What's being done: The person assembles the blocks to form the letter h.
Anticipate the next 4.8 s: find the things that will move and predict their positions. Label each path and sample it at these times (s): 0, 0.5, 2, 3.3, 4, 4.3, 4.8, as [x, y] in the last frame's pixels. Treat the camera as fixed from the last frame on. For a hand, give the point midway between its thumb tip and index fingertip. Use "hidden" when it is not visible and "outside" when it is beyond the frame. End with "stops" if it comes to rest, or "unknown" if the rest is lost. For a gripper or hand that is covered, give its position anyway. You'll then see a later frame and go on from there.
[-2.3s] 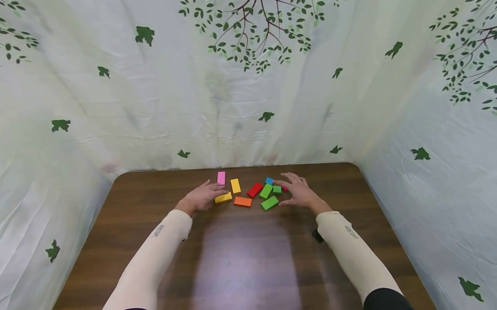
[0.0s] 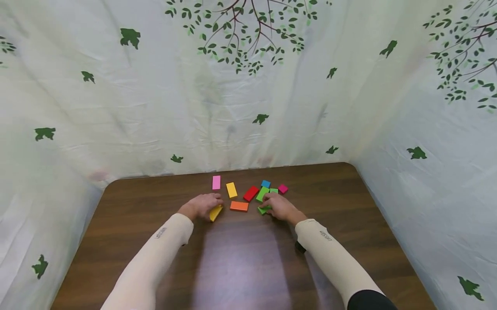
yellow rectangular block: [216, 213] [210, 229] [209, 257] [211, 261] stops
left hand: [210, 212] [203, 230] [204, 260] stops

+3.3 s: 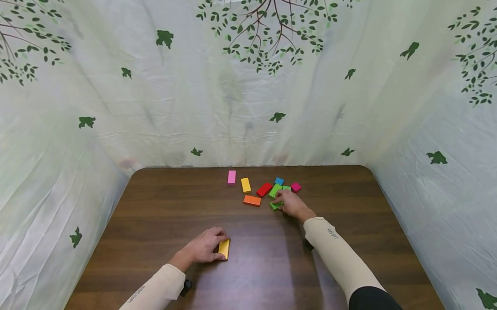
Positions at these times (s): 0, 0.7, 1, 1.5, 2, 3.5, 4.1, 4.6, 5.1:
green rectangular block: [276, 205] [276, 205] [276, 205] [276, 204] [277, 204] [255, 210] [235, 216] [228, 225] [226, 226]
right hand: [267, 206] [267, 206] [267, 207] [264, 206] [265, 205] [246, 209] [225, 216] [219, 225] [217, 225]

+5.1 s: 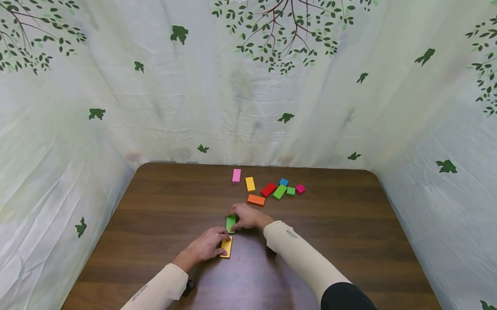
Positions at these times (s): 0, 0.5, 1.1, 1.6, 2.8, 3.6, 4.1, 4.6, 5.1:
orange rectangular block: [256, 200] [256, 200] [256, 200] [256, 201] [257, 204] [248, 206] [239, 206] [232, 208] [231, 209]
right hand: [221, 223] [220, 225] [224, 220] [246, 204] [249, 203] [241, 205] [233, 205] [226, 207] [223, 208]

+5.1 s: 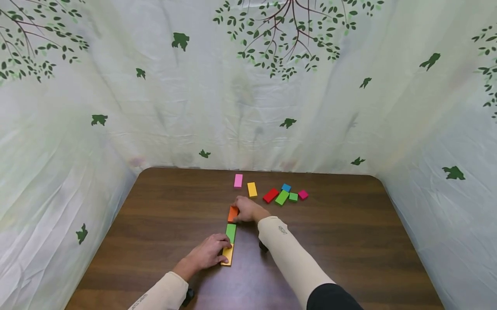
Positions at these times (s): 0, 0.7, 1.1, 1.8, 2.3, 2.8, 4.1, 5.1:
yellow rectangular block: [252, 189] [252, 189] [252, 189] [251, 189] [251, 191] [249, 194] [235, 198] [233, 200]
right hand: [225, 213] [224, 215] [225, 211] [243, 191] [243, 191] [242, 194] [228, 198] [226, 200]

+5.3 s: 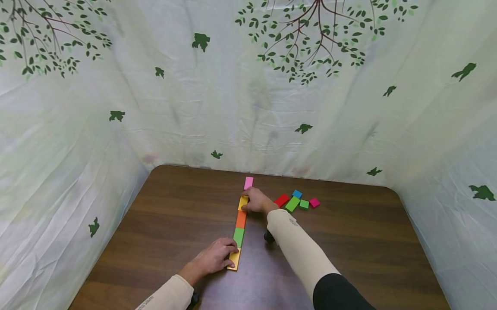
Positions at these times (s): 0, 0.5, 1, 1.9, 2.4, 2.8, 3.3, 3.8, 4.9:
light pink rectangular block: [248, 183] [248, 183] [248, 183] [248, 185] [248, 185] [248, 186] [254, 188] [262, 199] [284, 234]
right hand: [234, 202] [231, 210] [232, 211] [239, 188] [239, 187] [239, 187] [246, 189] [253, 199] [274, 233]

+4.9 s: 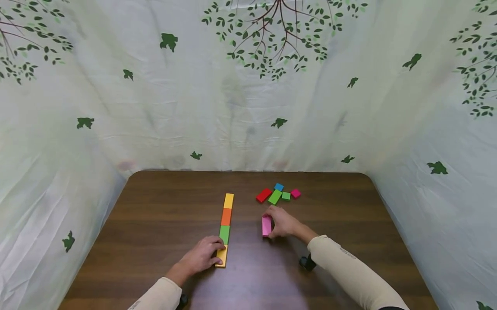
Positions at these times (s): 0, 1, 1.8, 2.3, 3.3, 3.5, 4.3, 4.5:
light pink rectangular block: [266, 226] [266, 250] [267, 252] stops
right hand: [257, 227] [257, 250] [258, 253] [259, 250] [268, 197] [267, 196] [265, 199] [264, 200]

